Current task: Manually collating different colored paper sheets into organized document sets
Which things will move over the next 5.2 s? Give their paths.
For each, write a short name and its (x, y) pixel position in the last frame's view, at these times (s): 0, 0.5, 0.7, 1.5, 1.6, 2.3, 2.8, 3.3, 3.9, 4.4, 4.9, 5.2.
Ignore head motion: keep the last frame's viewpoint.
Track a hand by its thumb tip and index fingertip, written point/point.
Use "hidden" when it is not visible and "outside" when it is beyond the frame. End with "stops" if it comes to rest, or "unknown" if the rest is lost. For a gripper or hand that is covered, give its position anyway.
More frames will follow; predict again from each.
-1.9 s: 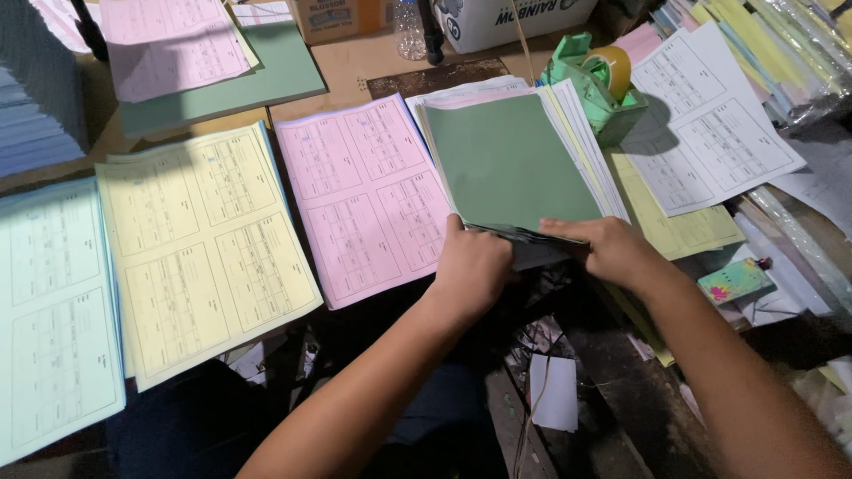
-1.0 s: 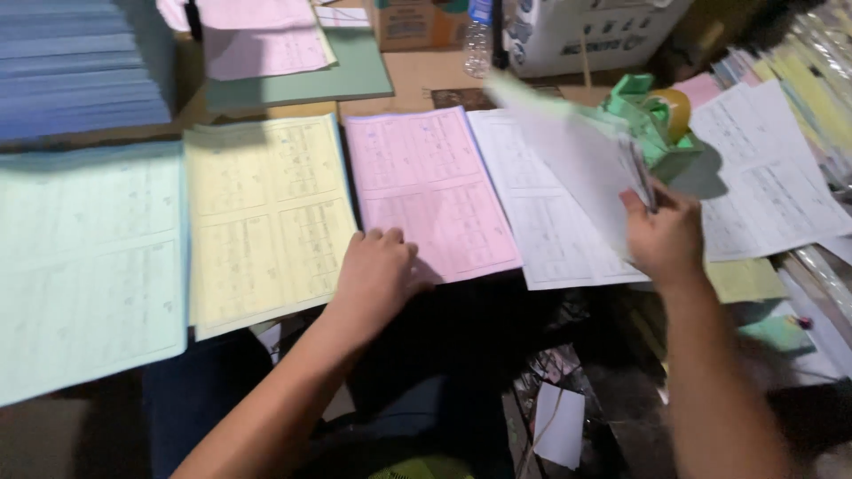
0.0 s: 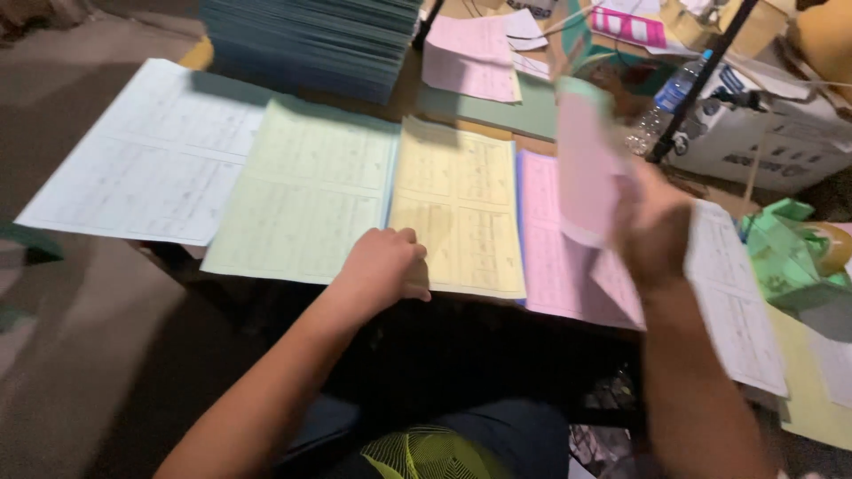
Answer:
bundle of collated sheets with green cover: (590, 166) (435, 191) (450, 159) (266, 184) (294, 178) (125, 139) (122, 139) (125, 143) (255, 72) (752, 192) (712, 275) (730, 279)
left hand: (422, 296)/(415, 267) (395, 253)/(389, 260) (302, 279)/(274, 256) (217, 243)/(210, 257) (175, 223)/(171, 217) (78, 236)/(58, 230) (61, 237)/(72, 229) (42, 244)/(33, 233) (243, 226)/(249, 215) (695, 348)/(691, 346) (671, 356)/(662, 349) (709, 349)/(706, 348)
right hand: (607, 185)/(610, 196) (473, 263)/(472, 245) (474, 163)/(485, 182) (304, 251)/(327, 238) (325, 197)/(340, 191) (152, 210)/(140, 210) (125, 212)/(136, 213) (114, 221)/(127, 215) (362, 49)/(393, 21) (806, 279)/(798, 256) (732, 373)/(719, 346) (719, 380)/(723, 350)

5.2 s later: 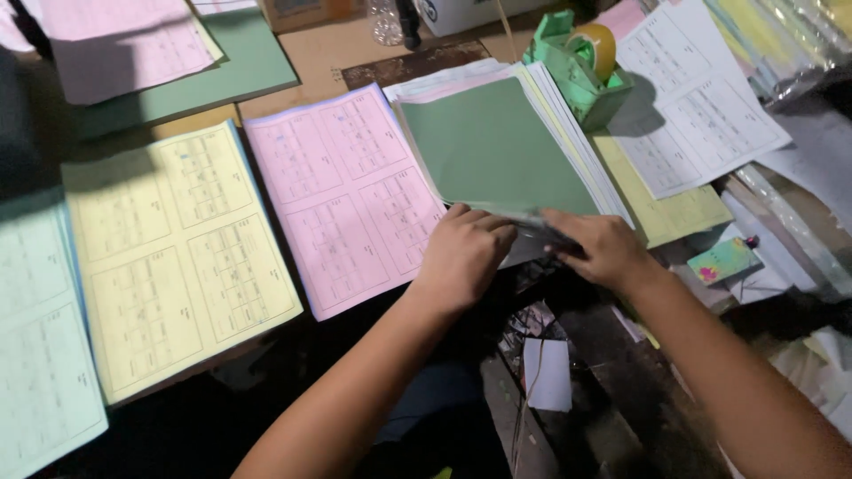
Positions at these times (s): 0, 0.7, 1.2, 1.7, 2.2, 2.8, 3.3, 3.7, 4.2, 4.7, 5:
bundle of collated sheets with green cover: (503, 153) (339, 180) (358, 156) (137, 257) (158, 245) outside outside outside outside outside (321, 107)
left hand: (507, 245)/(505, 245) (348, 298)/(344, 297) (227, 317)/(208, 306) (155, 370)/(137, 377) (48, 415)/(22, 418) outside outside outside outside outside (191, 367)/(170, 333)
right hand: (547, 253)/(541, 219) (406, 244)/(370, 232) (420, 185)/(432, 171) (215, 318)/(193, 305) (227, 270)/(241, 254) outside outside outside outside outside (366, 91)/(388, 90)

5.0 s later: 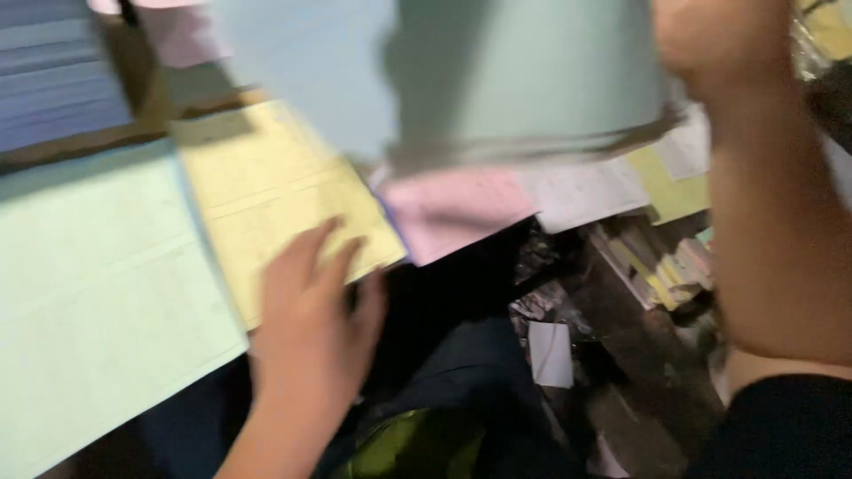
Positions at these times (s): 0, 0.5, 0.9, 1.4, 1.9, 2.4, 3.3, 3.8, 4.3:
bundle of collated sheets with green cover: (466, 73) (555, 132) (562, 130) (570, 112) (440, 152) (442, 137) (257, 201) (67, 284) (69, 271)
left hand: (379, 274)/(369, 243) (552, 237)/(550, 220) (554, 222)/(550, 223) (465, 235)/(446, 237) (443, 252)/(440, 253) (358, 263)/(338, 250) (228, 306)/(232, 319) (119, 424)/(88, 423) outside
right hand: (515, 59)/(523, 62) (609, 182)/(584, 169) (619, 198)/(583, 184) (617, 128)/(618, 120) (493, 214)/(465, 200) (499, 161)/(506, 157) (338, 231)/(347, 217) (148, 323)/(152, 317) (152, 287)/(178, 273)

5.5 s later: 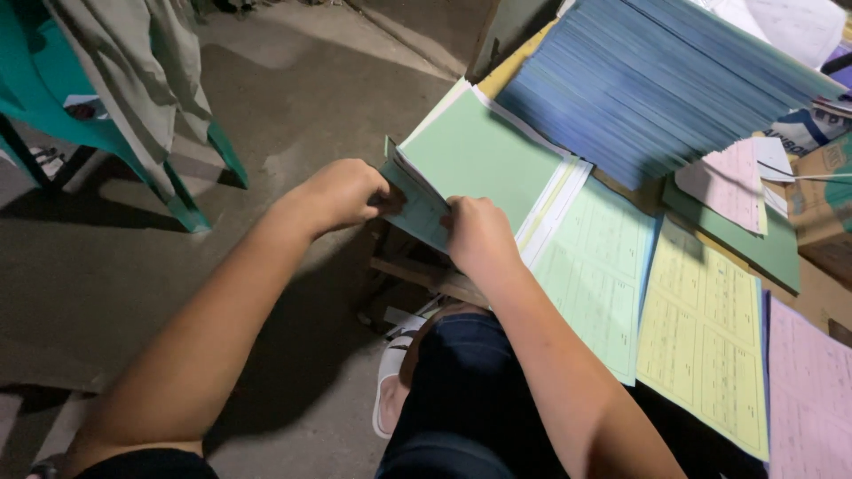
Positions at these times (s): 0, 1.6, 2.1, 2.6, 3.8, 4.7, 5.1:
bundle of collated sheets with green cover: (482, 166) outside outside outside outside (851, 417) (841, 418)
left hand: (377, 215)/(382, 204) outside outside outside outside outside/(757, 469) outside/(750, 465)
right hand: (458, 228)/(456, 233) outside outside outside outside outside outside

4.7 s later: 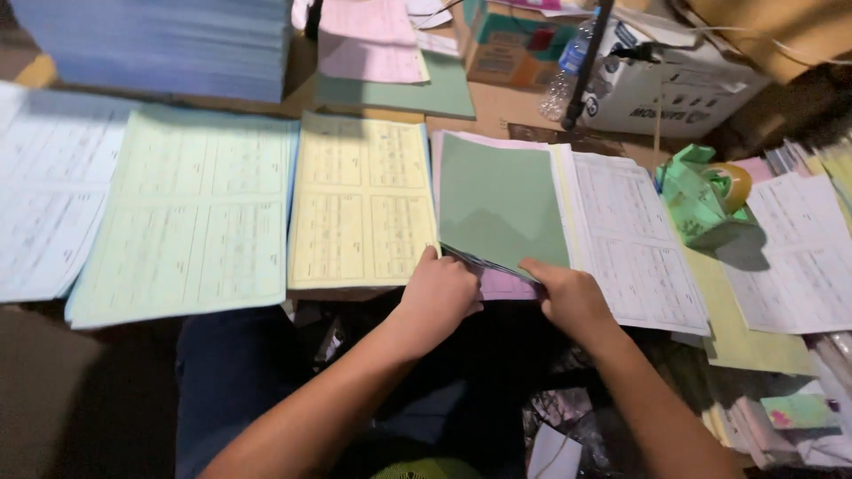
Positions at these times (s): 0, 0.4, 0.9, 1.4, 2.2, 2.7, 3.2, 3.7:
bundle of collated sheets with green cover: (503, 206) (499, 211) (500, 213) (411, 113) (350, 184) (170, 199) (201, 144) outside
left hand: (476, 306)/(466, 290) (468, 301)/(455, 292) (480, 275)/(478, 282) (329, 282)/(319, 273) (263, 267)/(251, 270) (151, 320)/(130, 312) outside outside
right hand: (547, 291)/(519, 264) (555, 299)/(518, 269) (541, 302)/(528, 262) (453, 204)/(452, 182) (393, 234)/(414, 237) (217, 261)/(223, 264) (223, 148)/(262, 149) outside

